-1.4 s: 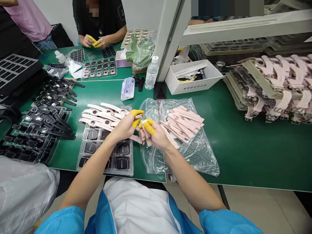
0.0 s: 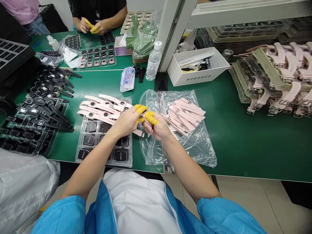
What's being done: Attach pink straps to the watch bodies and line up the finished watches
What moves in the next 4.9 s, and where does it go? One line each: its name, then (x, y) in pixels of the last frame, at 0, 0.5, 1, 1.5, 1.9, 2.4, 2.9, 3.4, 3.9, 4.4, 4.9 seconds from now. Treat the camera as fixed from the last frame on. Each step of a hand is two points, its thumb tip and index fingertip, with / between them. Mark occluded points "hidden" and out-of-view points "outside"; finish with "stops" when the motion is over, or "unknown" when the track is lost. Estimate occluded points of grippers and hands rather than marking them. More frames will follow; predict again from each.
pink smartwatch body: (143, 113) (143, 112) (141, 114) (140, 116) (140, 116) (142, 115) (143, 114) (140, 116) (134, 109) (139, 111) (141, 114)
left hand: (137, 118)/(148, 110) (136, 119)/(147, 108) (140, 118)/(147, 109) (140, 118)/(145, 114) (140, 119)/(145, 115) (141, 116)/(149, 112) (142, 117)/(149, 110) (140, 120)/(142, 116) (136, 107)/(134, 105) (136, 115)/(145, 105) (135, 117)/(148, 109)

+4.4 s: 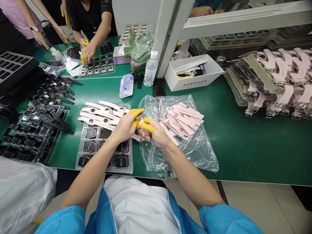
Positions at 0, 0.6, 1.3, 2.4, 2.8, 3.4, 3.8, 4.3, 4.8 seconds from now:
pink smartwatch body: (138, 117) (140, 119) (141, 121) (117, 119) (104, 133) stops
pink smartwatch body: hidden hidden hidden hidden hidden hidden hidden (81, 131) (137, 117)
pink buckle strap: (141, 127) (140, 132) (142, 134) (134, 124) hidden hidden hidden hidden hidden
pink perforated strap: hidden hidden hidden hidden hidden hidden (161, 105) (153, 116) (141, 128)
left hand: (136, 120)/(143, 111) (135, 123)/(147, 114) (142, 125)/(147, 116) (107, 119)/(110, 118) (89, 134)/(95, 134) (94, 129)/(93, 128) (89, 138)/(91, 133) (87, 131)/(86, 132) (134, 120)/(144, 113)
right hand: (141, 122)/(142, 126) (141, 121)/(144, 127) (141, 121)/(146, 125) (139, 128)/(139, 127) (164, 121)/(165, 122) unknown

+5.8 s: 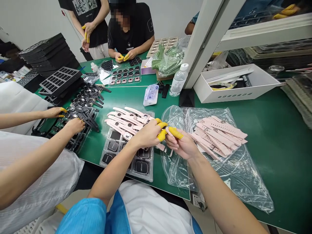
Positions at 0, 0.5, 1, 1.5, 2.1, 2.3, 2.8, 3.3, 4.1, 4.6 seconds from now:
pink smartwatch body: (163, 128) (161, 126) (139, 109) (163, 125) (165, 126) (164, 127) (158, 115) (126, 131) (114, 133) (114, 133)
pink perforated strap: (167, 133) (173, 138) (152, 128) hidden hidden hidden hidden (116, 126) hidden hidden
pink buckle strap: hidden hidden (170, 130) (171, 131) (171, 134) (169, 135) (170, 124) (140, 134) hidden hidden
pink perforated strap: hidden hidden hidden hidden hidden hidden hidden hidden (227, 114) (212, 115)
left hand: (163, 132)/(168, 129) (163, 130)/(166, 124) (145, 109)/(142, 107) (158, 128)/(170, 122) (164, 129)/(169, 122) (164, 130)/(169, 125) (151, 118)/(162, 107) (117, 130)/(121, 129) (109, 129)/(108, 128) (142, 155)/(140, 153)
right hand: (168, 128)/(170, 137) (171, 127)/(168, 134) (167, 128)/(169, 132) (166, 129)/(166, 133) (167, 127)/(169, 131) (166, 127)/(168, 132) (170, 127)/(166, 128) (188, 121)/(186, 117) (229, 119)/(229, 117) unknown

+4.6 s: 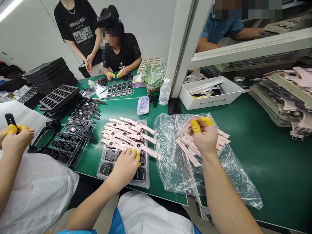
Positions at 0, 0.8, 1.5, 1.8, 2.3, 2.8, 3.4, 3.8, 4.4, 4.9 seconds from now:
pink smartwatch body: hidden (149, 125) (150, 129) (154, 134) (155, 134) (153, 131) (153, 131) (154, 133) (152, 131) (127, 115)
pink perforated strap: (195, 121) (168, 124) (161, 143) (163, 147) (161, 148) (164, 145) (165, 145) (164, 146) (166, 145) (141, 129)
left hand: (138, 163)/(137, 161) (150, 128)/(151, 127) (149, 131)/(153, 124) (147, 136)/(159, 129) (149, 138)/(161, 129) (149, 133)/(157, 127) (149, 133)/(157, 128) (154, 135)/(157, 130) (154, 133)/(155, 128) (136, 115)/(131, 114)

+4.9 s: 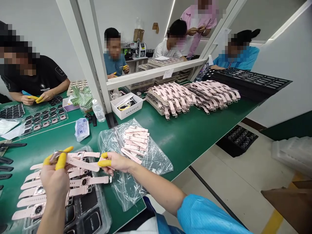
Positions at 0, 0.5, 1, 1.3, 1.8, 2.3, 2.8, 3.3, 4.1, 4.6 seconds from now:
pink smartwatch body: (56, 157) (97, 159) (99, 156) (101, 158) (99, 160) (90, 156) (82, 181) (87, 205) (86, 203) (86, 203)
pink perforated strap: (82, 164) hidden hidden hidden hidden hidden (58, 193) (64, 211) (60, 206) (60, 206)
pink buckle strap: (105, 165) (105, 168) (105, 166) (105, 162) (103, 164) (104, 157) (97, 175) (100, 204) (102, 202) (102, 202)
left hand: (69, 151)/(64, 151) (95, 161)/(101, 152) (96, 161)/(102, 151) (100, 162)/(105, 150) (100, 163)/(106, 154) (84, 161)/(89, 146) (63, 186)/(69, 185) (71, 203)/(76, 203) (64, 230)/(69, 215) (64, 222)/(68, 221)
right hand: (95, 166)/(102, 165) (96, 163)/(100, 165) (98, 161)/(102, 161) (101, 159)/(106, 160) (99, 162)/(106, 163) (103, 160)/(105, 161) (101, 173)/(98, 174) (107, 207)/(108, 205) (128, 157)/(129, 158) (123, 152)/(123, 152)

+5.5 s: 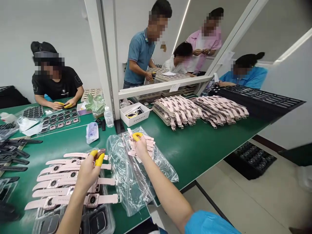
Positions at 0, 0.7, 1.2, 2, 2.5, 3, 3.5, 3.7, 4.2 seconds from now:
pink smartwatch body: (100, 153) (100, 156) (102, 155) (109, 159) (110, 160) (110, 160) (110, 161) (110, 162) (106, 158)
pink watch straps: (131, 135) (129, 146) (161, 136) (112, 167) (113, 168) (114, 167) (116, 166) (116, 169) (119, 172)
left hand: (102, 155)/(101, 155) (102, 157)/(101, 154) (103, 157)/(102, 154) (104, 164)/(111, 154) (104, 167)/(114, 155) (105, 165)/(113, 154) (109, 164)/(114, 154) (110, 167)/(113, 162) (108, 159)/(108, 157)
right hand: (132, 135)/(136, 135) (129, 138)/(130, 139) (169, 128)/(165, 132) (108, 163)/(110, 166) (107, 166)/(110, 167) (110, 163)/(111, 164) (110, 161)/(112, 162) (109, 163)/(113, 165) (110, 158)/(114, 167)

